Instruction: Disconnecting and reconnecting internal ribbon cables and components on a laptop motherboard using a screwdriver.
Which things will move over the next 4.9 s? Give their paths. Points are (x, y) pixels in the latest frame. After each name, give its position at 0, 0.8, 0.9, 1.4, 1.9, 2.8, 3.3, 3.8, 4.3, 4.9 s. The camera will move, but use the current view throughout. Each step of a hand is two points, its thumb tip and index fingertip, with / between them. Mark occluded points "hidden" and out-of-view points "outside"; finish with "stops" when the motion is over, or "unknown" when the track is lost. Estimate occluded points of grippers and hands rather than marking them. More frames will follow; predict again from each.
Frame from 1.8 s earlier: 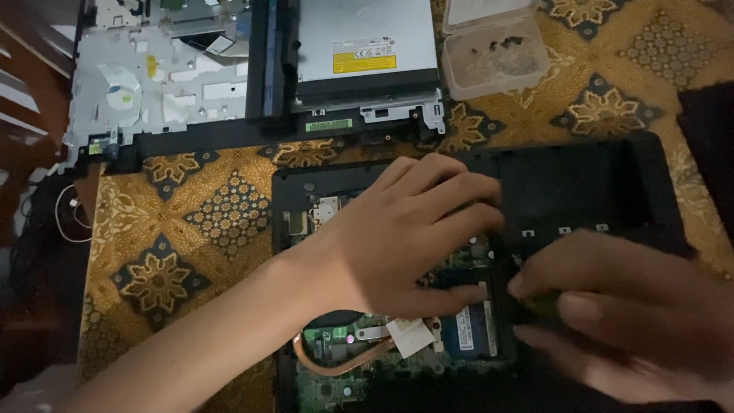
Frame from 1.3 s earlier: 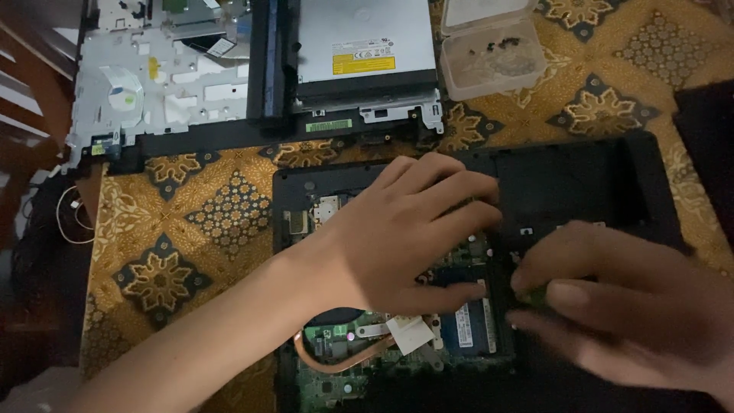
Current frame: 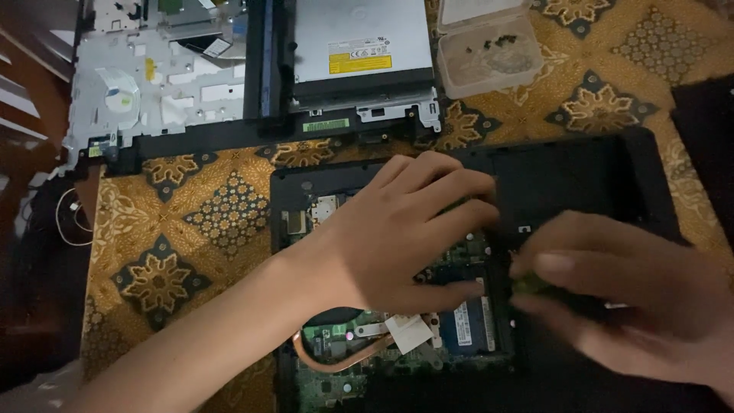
green precision screwdriver: (530, 283) (541, 278) (539, 279) (556, 259) (563, 256) (613, 255) (555, 240) (565, 250) (584, 136) (606, 1)
left hand: (483, 284)/(493, 221) (484, 287)/(494, 220) (484, 287)/(495, 219) (484, 286)/(492, 221) (487, 284)/(491, 221) (506, 297)/(494, 256) (505, 270)/(488, 258) (506, 290)/(491, 265) (494, 267)/(493, 248) (483, 267)/(469, 260)
right hand: (534, 327)/(523, 240) (552, 317)/(542, 230) (546, 319)/(538, 242) (556, 295)/(548, 207) (569, 298)/(565, 206) (617, 251)/(561, 247) (559, 291)/(522, 248) (553, 295)/(529, 252) (552, 216)/(548, 192) (563, 55)/(574, 40)

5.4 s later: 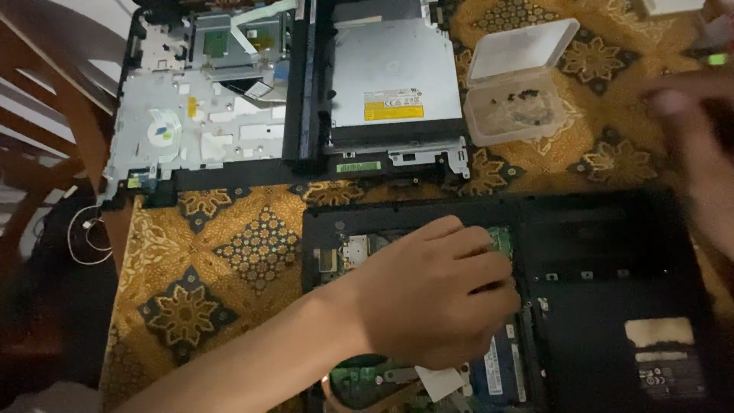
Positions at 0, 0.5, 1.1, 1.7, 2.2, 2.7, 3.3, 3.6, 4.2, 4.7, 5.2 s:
green precision screwdriver: (717, 61) (692, 241) (632, 316) hidden hidden hidden hidden hidden hidden hidden hidden
left hand: (505, 309)/(499, 306) (518, 322)/(535, 327) (519, 313)/(548, 309) (499, 291)/(540, 288) (496, 293)/(537, 289) (497, 308)/(528, 305) (477, 267)/(475, 263) (469, 269)/(471, 263) (466, 270)/(468, 262) (465, 268)/(471, 258) (467, 271)/(469, 265)
right hand: (672, 98)/(656, 95) (693, 223)/(684, 237) (648, 273)/(629, 224) outside outside outside outside outside outside outside outside

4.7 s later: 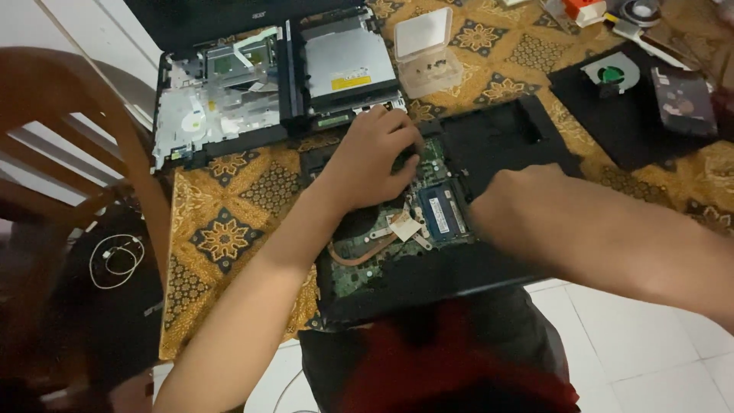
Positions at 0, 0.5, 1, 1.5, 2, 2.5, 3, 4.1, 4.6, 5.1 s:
right hand: (559, 225)/(532, 238) (552, 209)/(524, 227) (517, 215)/(525, 242) (478, 231)/(539, 233) (518, 219)/(525, 243) (528, 217)/(520, 238) (534, 221)/(518, 240) (513, 229)/(488, 248) (530, 214)/(490, 237) (520, 220)/(486, 245)

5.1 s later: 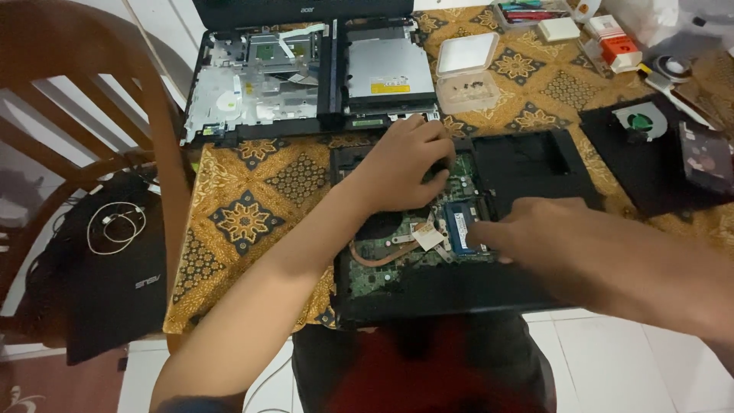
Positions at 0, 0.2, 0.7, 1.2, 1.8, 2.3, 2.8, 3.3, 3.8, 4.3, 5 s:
green precision screwdriver: hidden hidden hidden hidden (530, 251) (530, 245) (537, 239) (544, 235) (541, 237) (552, 224) (532, 171)
left hand: (447, 171)/(448, 165) (446, 171)/(448, 166) (446, 169)/(447, 167) (445, 171)/(447, 166) (445, 169)/(447, 167) (444, 170)/(446, 168) (443, 170)/(445, 167) (447, 180)/(448, 172) (446, 175)/(447, 173) (453, 187)/(451, 172) (476, 207)/(464, 188)
right hand: (550, 247)/(511, 266) (504, 257)/(517, 251) (537, 248)/(519, 263) (529, 249)/(509, 247) (526, 262)/(503, 246) (521, 249)/(505, 258) (530, 253)/(499, 253) (539, 264)/(497, 243) (534, 256)/(490, 242) (541, 246)/(495, 218) (510, 193)/(480, 160)

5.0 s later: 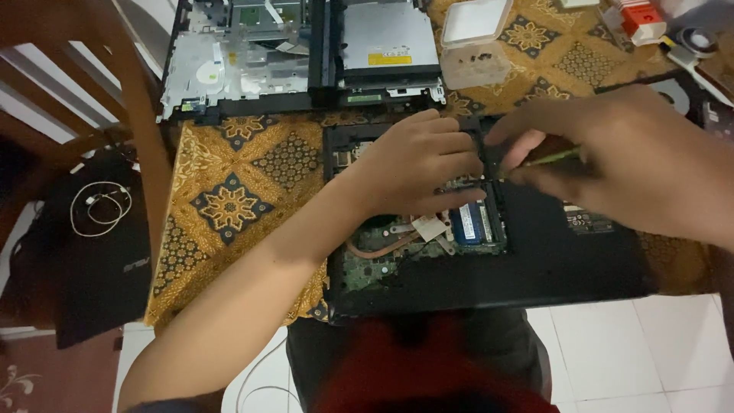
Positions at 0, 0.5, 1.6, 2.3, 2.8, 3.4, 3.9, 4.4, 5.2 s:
green precision screwdriver: (553, 157) (561, 142) hidden (537, 142) (533, 143) (570, 116) (485, 233) (486, 236) (455, 238)
left hand: (487, 196)/(474, 174) (475, 172)/(463, 166) (453, 109)/(435, 150) (425, 95)/(426, 108) (424, 101)/(417, 122) (421, 105)/(415, 126) (422, 105)/(416, 124) stops
right hand: (525, 180)/(493, 144) (545, 155)/(535, 124) (449, 121)/(453, 102) (513, 45)/(515, 24) (538, 169)/(535, 143) (582, 124)/(591, 117) (511, 212)/(533, 195) (491, 228)/(510, 208) (456, 260)/(468, 212)

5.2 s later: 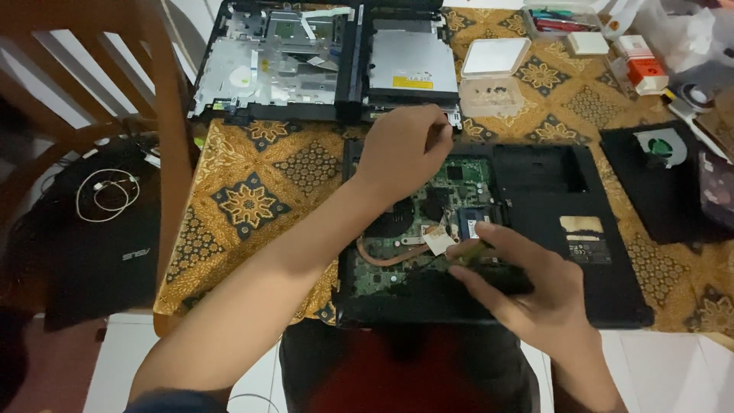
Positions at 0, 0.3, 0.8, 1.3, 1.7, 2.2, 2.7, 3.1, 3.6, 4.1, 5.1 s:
green precision screwdriver: (473, 251) (494, 247) (486, 254) (486, 254) (492, 252) (486, 256) stops
right hand: (468, 274)/(483, 230) (479, 271)/(514, 217) (470, 275)/(492, 228) (466, 274)/(488, 234) (471, 275)/(495, 229) (466, 273)/(486, 234) (467, 275)/(478, 242) (467, 275)/(487, 234) (465, 274)/(488, 236) (469, 272)/(487, 240) (466, 274)/(480, 241)

